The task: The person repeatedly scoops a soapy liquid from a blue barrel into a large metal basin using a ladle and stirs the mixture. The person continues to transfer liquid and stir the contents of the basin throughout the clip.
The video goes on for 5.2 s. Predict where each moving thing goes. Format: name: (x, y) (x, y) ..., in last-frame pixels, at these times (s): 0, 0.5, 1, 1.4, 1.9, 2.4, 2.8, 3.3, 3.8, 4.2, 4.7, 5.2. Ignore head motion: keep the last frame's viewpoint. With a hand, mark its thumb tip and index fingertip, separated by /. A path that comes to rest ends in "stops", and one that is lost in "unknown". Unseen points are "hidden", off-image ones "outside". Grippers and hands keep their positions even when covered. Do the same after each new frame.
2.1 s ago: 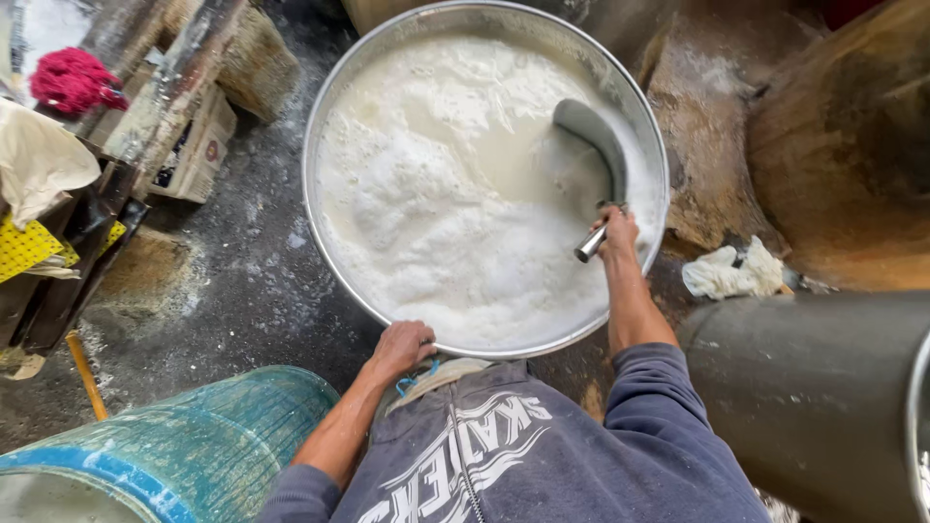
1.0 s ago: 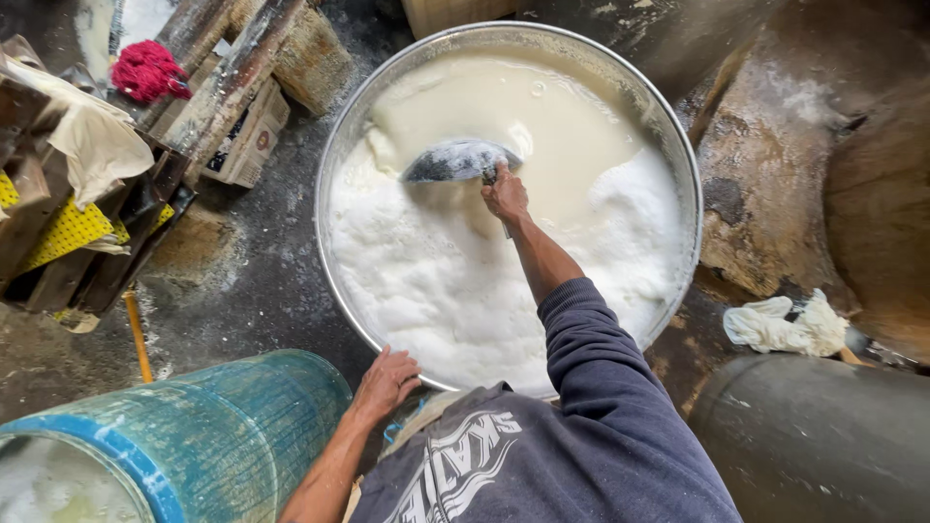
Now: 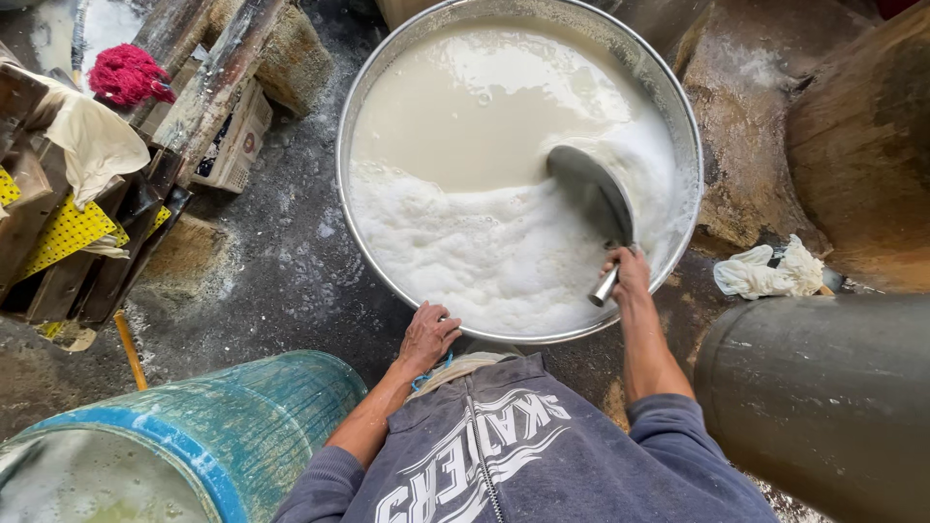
large round metal ladle: (594, 193) (507, 99) (450, 129) (522, 158) (595, 203) (555, 155) (480, 86) (455, 142) (552, 180) (605, 205) (545, 131) (450, 99)
right hand: (612, 254)/(620, 244) (534, 150)/(536, 146) (479, 144)/(484, 122) (548, 174)/(556, 155) (632, 240)/(641, 230) (571, 213)/(573, 210) (511, 135)/(515, 131) (482, 155)/(484, 131) (578, 202)/(587, 187) (636, 255)/(646, 245) (561, 192)/(564, 188) (488, 120)/(491, 113)

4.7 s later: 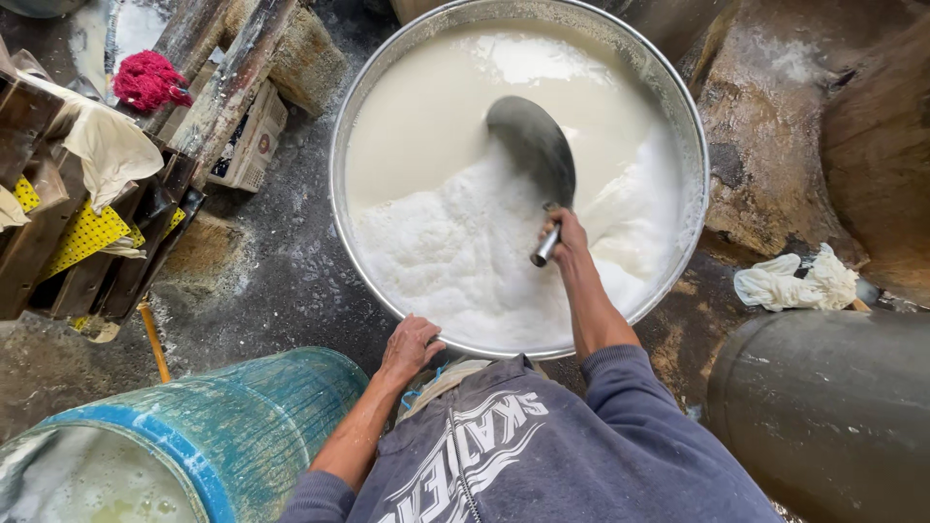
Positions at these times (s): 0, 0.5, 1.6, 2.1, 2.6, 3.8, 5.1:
large round metal ladle: (535, 150) (436, 118) (592, 224) (565, 184) (484, 94) (584, 218) (419, 123)
right hand: (551, 212)/(556, 207) (475, 139)/(479, 131) (629, 259)/(642, 249) (572, 245)/(574, 243) (515, 146)/(518, 141) (622, 242)/(631, 232) (466, 137)/(472, 130)

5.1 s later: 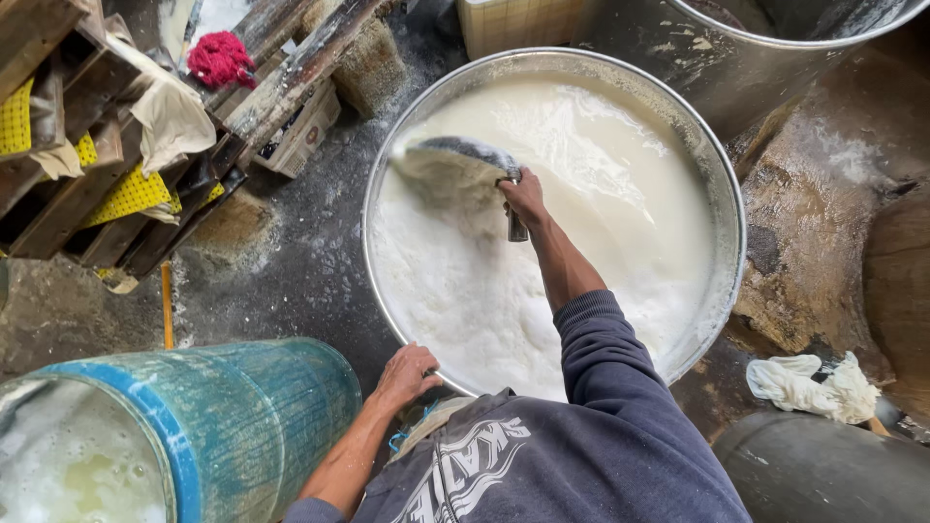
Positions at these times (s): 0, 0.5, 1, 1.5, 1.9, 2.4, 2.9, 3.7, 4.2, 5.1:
large round metal ladle: (461, 160) (496, 224) (544, 296) (248, 258) (30, 451) (134, 475) (94, 494) (368, 266) (545, 194) (652, 188)
left hand: (438, 382)/(434, 369) (435, 372)/(433, 358) (271, 421)/(254, 407) outside outside outside outside (267, 377)/(259, 362) (441, 317)/(436, 296) (314, 347)/(303, 328)
right hand: (502, 183)/(510, 177) (526, 236)/(532, 233) (583, 305)/(592, 290) (314, 337)/(329, 345) (123, 404)/(139, 388) (204, 454)/(212, 456) (191, 464)/(196, 462) (428, 321)/(431, 330) (541, 264)/(541, 262) (640, 248)/(659, 258)

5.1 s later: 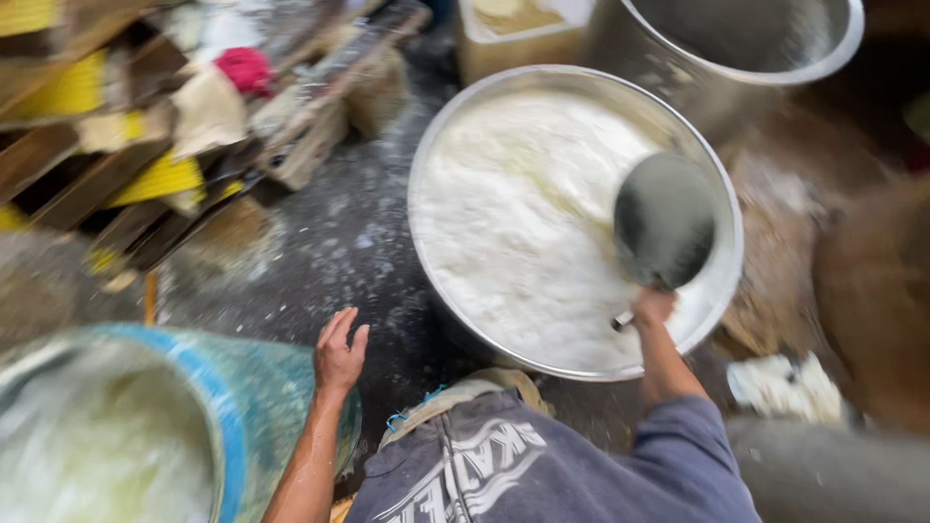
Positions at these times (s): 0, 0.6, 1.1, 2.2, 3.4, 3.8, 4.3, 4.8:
large round metal ladle: (664, 222) (244, 230) (64, 360) (174, 324) (581, 181) (613, 196) (603, 140) (74, 280)
left hand: (365, 328)/(355, 310) (174, 492)/(159, 496) (121, 481)/(120, 489) (155, 478)/(158, 485) (457, 312)/(454, 297) (454, 294)/(449, 282) (167, 383)/(146, 375) (106, 483)/(97, 490)
right hand: (651, 272)/(666, 283) (317, 314)/(325, 322) (134, 336)/(147, 313) (271, 337)/(275, 338) (560, 235)/(560, 232) (584, 248)/(582, 245) (560, 225)/(563, 223) (201, 342)/(215, 348)

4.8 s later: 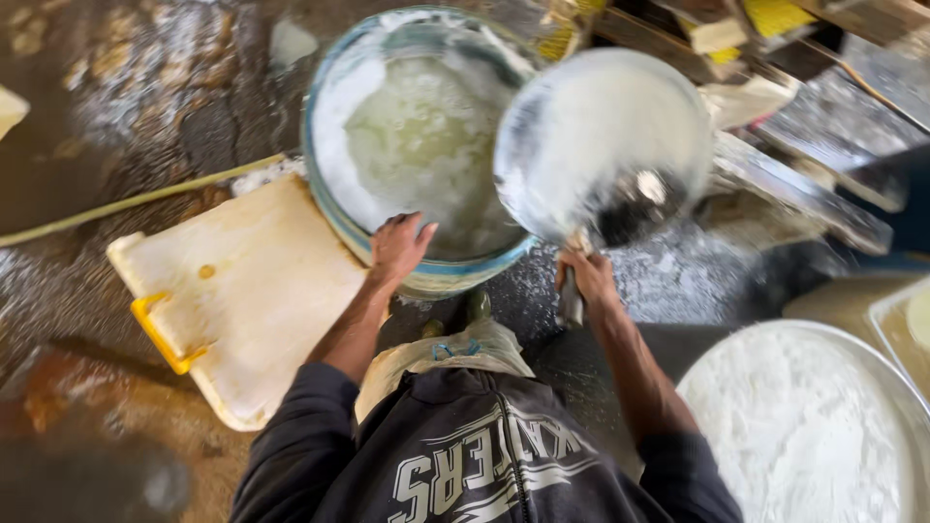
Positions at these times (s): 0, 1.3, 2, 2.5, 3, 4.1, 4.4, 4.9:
large round metal ladle: (603, 150) (449, 139) (710, 324) (789, 465) (814, 522) outside (857, 463) (809, 426)
left hand: (432, 226)/(418, 217) (421, 220)/(414, 229) (585, 289)/(591, 271) (660, 417)/(674, 406) (646, 408)/(658, 402) (650, 383)/(663, 376) stops
right hand: (565, 256)/(563, 268) (476, 211)/(479, 221) (669, 391)/(667, 393) (721, 478)/(720, 478) (742, 505)/(744, 505) outside (820, 489)/(821, 495) (791, 455)/(816, 460)

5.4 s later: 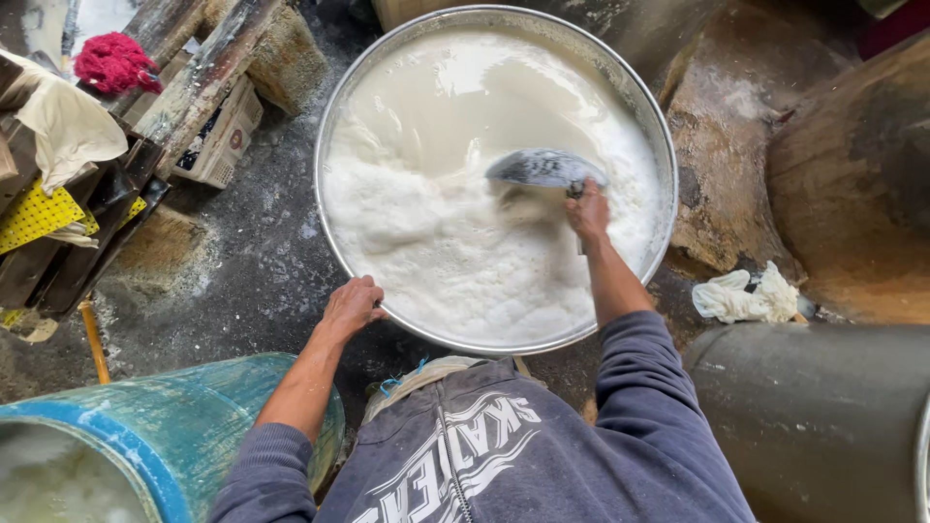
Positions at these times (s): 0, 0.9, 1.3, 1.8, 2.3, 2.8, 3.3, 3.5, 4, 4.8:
large round metal ladle: (545, 171) (518, 135) (438, 93) (470, 142) (567, 189) (563, 199) (484, 96) (448, 86) (454, 136) (588, 204)
right hand: (570, 197)/(588, 175) (539, 193)/(541, 188) (472, 116)/(475, 110) (500, 160)/(506, 135) (592, 212)/(610, 195) (581, 258)/(589, 248) (512, 153)/(515, 143) (483, 114)/(484, 110) (483, 148)/(485, 127) (624, 251)/(630, 241)

